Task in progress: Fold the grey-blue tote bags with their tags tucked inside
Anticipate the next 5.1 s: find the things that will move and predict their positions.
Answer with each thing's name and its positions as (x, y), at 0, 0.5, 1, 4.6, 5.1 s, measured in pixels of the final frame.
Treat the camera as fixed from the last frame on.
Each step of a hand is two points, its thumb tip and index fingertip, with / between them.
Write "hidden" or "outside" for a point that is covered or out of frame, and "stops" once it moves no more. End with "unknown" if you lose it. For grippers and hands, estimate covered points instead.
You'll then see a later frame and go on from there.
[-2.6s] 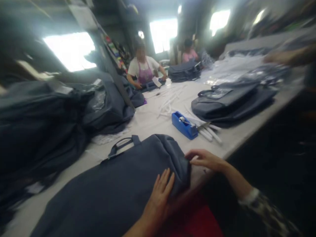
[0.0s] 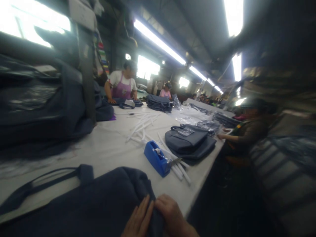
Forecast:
grey-blue tote bag: (86, 214) outside outside hidden hidden
left hand: (155, 234)/(152, 204) outside/(158, 204) outside/(151, 204) unknown
right hand: (155, 205)/(154, 210) (167, 200)/(167, 202) (150, 191)/(157, 198) unknown

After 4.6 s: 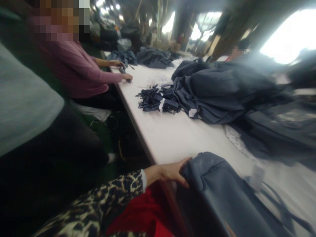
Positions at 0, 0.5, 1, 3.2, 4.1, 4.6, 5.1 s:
grey-blue tote bag: (239, 214) (245, 221) hidden (232, 226) (241, 235) stops
black and white paper hang tags: (256, 178) (256, 178) (256, 178) (256, 178) (278, 222) (251, 221) (233, 222)
left hand: (191, 188)/(195, 159) (195, 176)/(196, 173) (191, 163)/(194, 156) (229, 178)/(224, 173) (258, 200)/(261, 201) (247, 236)/(233, 231) (233, 227)/(241, 226)

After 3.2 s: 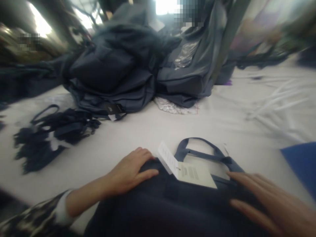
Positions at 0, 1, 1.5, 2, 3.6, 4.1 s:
grey-blue tote bag: (185, 211) (195, 209) (195, 209) (195, 209) (204, 209) (197, 210)
black and white paper hang tags: (188, 171) (180, 208) (179, 210) (177, 216) (179, 213) (179, 213)
left hand: (156, 168)/(156, 161) (165, 188)/(168, 187) outside (180, 220)/(186, 209) (209, 199)/(204, 184) (210, 200)/(211, 197)

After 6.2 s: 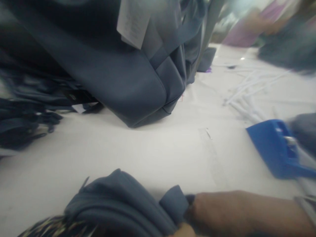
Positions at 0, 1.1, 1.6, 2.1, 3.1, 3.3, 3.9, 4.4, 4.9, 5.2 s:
grey-blue tote bag: hidden (193, 208) (196, 199) (191, 202) (185, 232) (178, 234) outside (197, 236) (196, 211) (191, 214)

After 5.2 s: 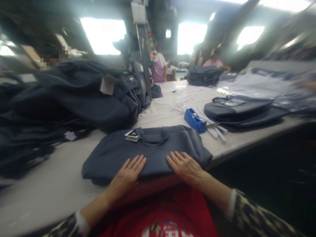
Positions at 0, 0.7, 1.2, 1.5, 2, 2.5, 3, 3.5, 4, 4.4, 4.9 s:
grey-blue tote bag: (148, 153) (144, 155) (143, 154) (143, 155) (143, 157) (145, 156) (144, 156) (143, 161) (141, 159) stops
left hand: (136, 174)/(147, 161) (150, 171)/(160, 158) (181, 175)/(184, 154) (168, 170)/(179, 159) (168, 171)/(176, 163) (182, 189)/(185, 181) (183, 181)/(182, 174) (179, 177)/(171, 170) (181, 174)/(175, 169) (179, 170)/(176, 167) (180, 174)/(178, 172)
right hand: (175, 164)/(167, 158) (202, 163)/(199, 152) (202, 164)/(198, 152) (194, 141)/(194, 138) (181, 133)/(187, 140) (184, 129)/(188, 137) (197, 169)/(193, 158) (185, 160)/(185, 164) (180, 165)/(172, 170) (188, 150)/(185, 150) (185, 133)/(190, 141)

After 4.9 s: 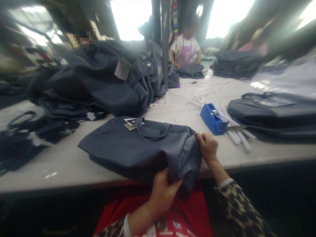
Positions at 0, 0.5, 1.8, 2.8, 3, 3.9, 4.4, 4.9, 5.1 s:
grey-blue tote bag: (143, 150) (145, 148) (147, 142) (147, 143) (146, 143) (142, 143) stops
left hand: (182, 177)/(181, 174) (192, 181)/(188, 176) (204, 153)/(208, 144) (181, 156)/(194, 144) (182, 158)/(194, 146) (182, 158)/(194, 148) (184, 158)/(197, 146) stops
right hand: (197, 132)/(202, 142) (202, 132)/(204, 141) (208, 145)/(206, 138) (213, 135)/(209, 137) (200, 129)/(206, 138) (190, 130)/(193, 139) (207, 132)/(211, 139) (214, 145)/(210, 142) (213, 149)/(209, 143)

